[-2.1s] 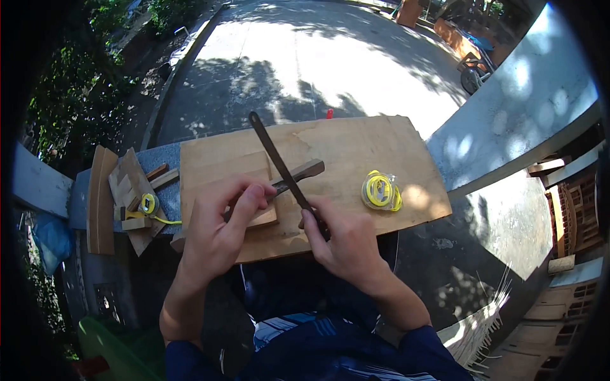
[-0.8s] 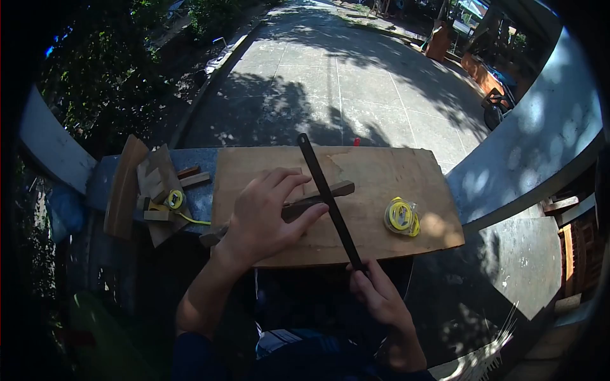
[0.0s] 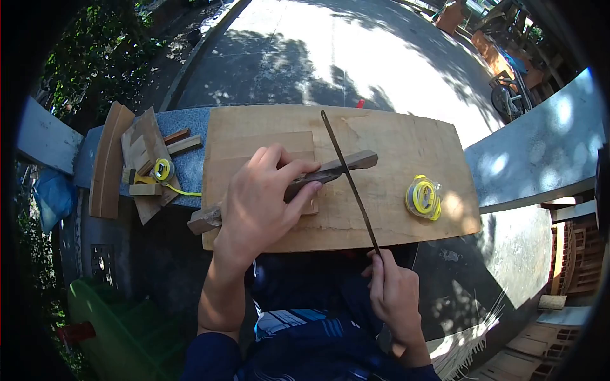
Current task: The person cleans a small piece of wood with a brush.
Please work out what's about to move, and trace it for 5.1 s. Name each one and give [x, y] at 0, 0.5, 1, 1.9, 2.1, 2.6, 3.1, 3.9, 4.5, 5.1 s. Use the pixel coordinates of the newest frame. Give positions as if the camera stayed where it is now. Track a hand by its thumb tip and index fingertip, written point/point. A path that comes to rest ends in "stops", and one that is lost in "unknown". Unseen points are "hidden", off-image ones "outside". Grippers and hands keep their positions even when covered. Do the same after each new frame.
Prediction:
dark hacksaw blade: [356, 192] [353, 189] [356, 181] [364, 181] [444, 196] [434, 196] [357, 163] [340, 129] [332, 115] [339, 132]
dark brown wooden stick: [284, 189] [288, 189] [286, 189] [294, 189] [295, 187] [292, 190] [302, 178] stops
left hand: [314, 186]/[312, 167] [312, 188]/[312, 163] [314, 187]/[312, 163] [319, 191]/[317, 168] [321, 193]/[319, 168] [319, 190]/[314, 172] [330, 179]/[321, 159] [331, 177]/[319, 164] stops
right hand: [375, 260]/[372, 258] [367, 261]/[365, 269] [361, 258]/[365, 262] [370, 277]/[348, 266] [395, 279]/[385, 255] [412, 261]/[391, 252] [373, 231]/[370, 220] [355, 192]/[359, 195] [344, 180]/[352, 180] [348, 202]/[354, 202]

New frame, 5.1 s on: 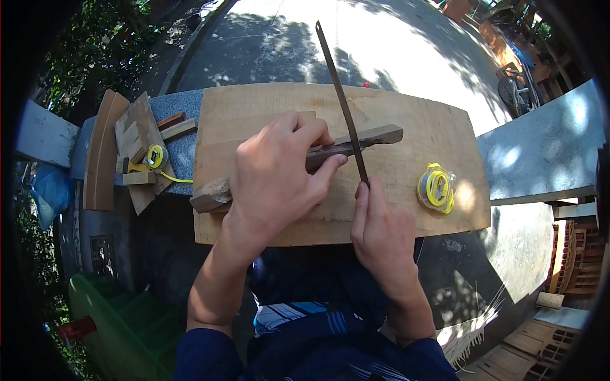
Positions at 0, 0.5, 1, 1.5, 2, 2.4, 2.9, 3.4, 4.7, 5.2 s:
dark hacksaw blade: [347, 112] [378, 196] [347, 115] [384, 94] [504, 169] [405, 169] [359, 123] [350, 114] [346, 132] [349, 139]
dark brown wooden stick: [300, 163] [303, 161] [309, 162] [320, 157] [313, 158] [316, 159] [306, 160] [303, 160] [313, 160] [312, 160]
right hand: [356, 191]/[362, 191] [402, 270]/[401, 271] [383, 200]/[386, 196] [408, 176]/[388, 172] [445, 198]/[429, 181] [395, 221]/[385, 228] [369, 198]/[369, 196] [362, 189]/[369, 195] [354, 184]/[363, 178] [358, 192]/[367, 194]

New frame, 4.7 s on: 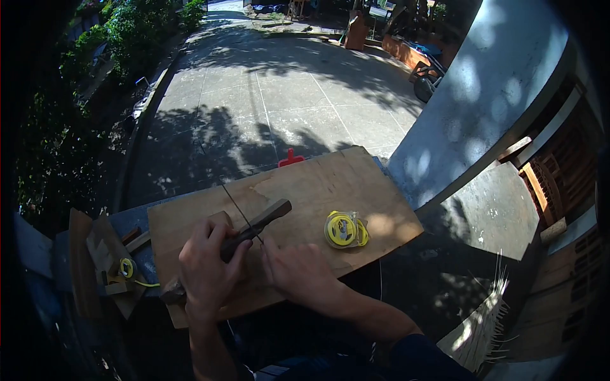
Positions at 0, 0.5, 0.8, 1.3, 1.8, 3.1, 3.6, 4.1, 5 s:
dark hacksaw blade: [246, 220] [249, 225] [254, 227] [234, 200] [254, 229] [243, 213] [253, 222] [252, 219] [253, 234]
right hand: [265, 256]/[273, 249] [269, 261]/[280, 259] [283, 275]/[293, 277] [264, 250]/[275, 252] [285, 279]/[296, 279] [270, 263]/[281, 264] [283, 263]/[292, 262] [286, 268]/[300, 271] [278, 284]/[294, 283]

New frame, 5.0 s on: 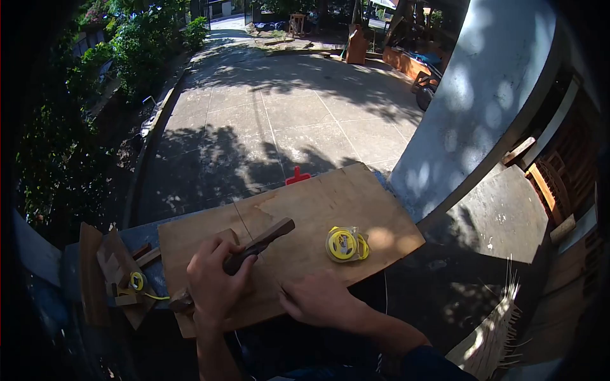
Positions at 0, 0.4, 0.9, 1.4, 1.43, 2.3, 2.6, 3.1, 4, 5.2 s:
dark hacksaw blade: [257, 250] [262, 253] [265, 256] [267, 257] [267, 258] [266, 256] [267, 256] [267, 259] [271, 251] [257, 233]
right hand: [281, 296]/[296, 295] [294, 307]/[308, 304] [300, 306]/[308, 303] [299, 305]/[313, 307] [299, 306]/[313, 307] [294, 309]/[308, 312] [299, 311]/[311, 314] [299, 313]/[313, 318] [305, 304]/[318, 309] [291, 285]/[302, 291]

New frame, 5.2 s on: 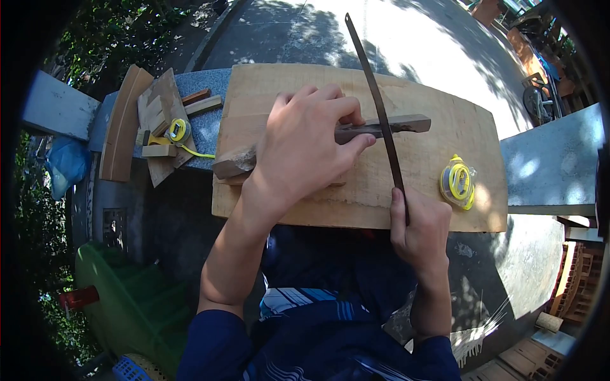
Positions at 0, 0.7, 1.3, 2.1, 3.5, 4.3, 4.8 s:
dark hacksaw blade: [383, 116] [388, 152] [382, 143] [380, 117] [380, 102] [393, 158] [446, 160]
dark brown wooden stick: [326, 139] [331, 136] [344, 135] [338, 135] [335, 138] [335, 138] [341, 139]
left hand: [366, 139]/[347, 128] [366, 139]/[347, 125] [371, 143]/[355, 128] [369, 140]/[353, 127] [369, 141]/[351, 124] [369, 142]/[354, 123] [372, 149]/[361, 126]
right hand: [393, 199]/[402, 214] [398, 241]/[408, 255] [392, 225]/[401, 234] [382, 193]/[390, 205] [383, 178]/[393, 195] [407, 250]/[416, 262] [462, 241]/[445, 270]

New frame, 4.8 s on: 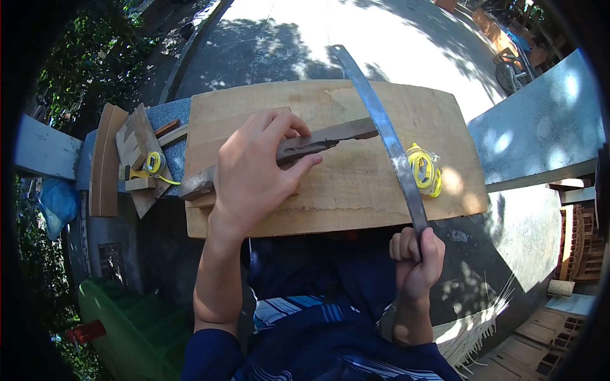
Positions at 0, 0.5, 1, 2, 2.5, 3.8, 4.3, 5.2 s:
dark hacksaw blade: [396, 150] [360, 164] [340, 165] [336, 148] [338, 147] [346, 157] [345, 163] [348, 168]
right hand: [426, 229]/[414, 261] [382, 254]/[392, 266] [362, 253]/[376, 263] [354, 239]/[368, 251] [345, 237]/[358, 249] [353, 244]/[367, 255] [353, 246]/[367, 257] [350, 252]/[364, 262]

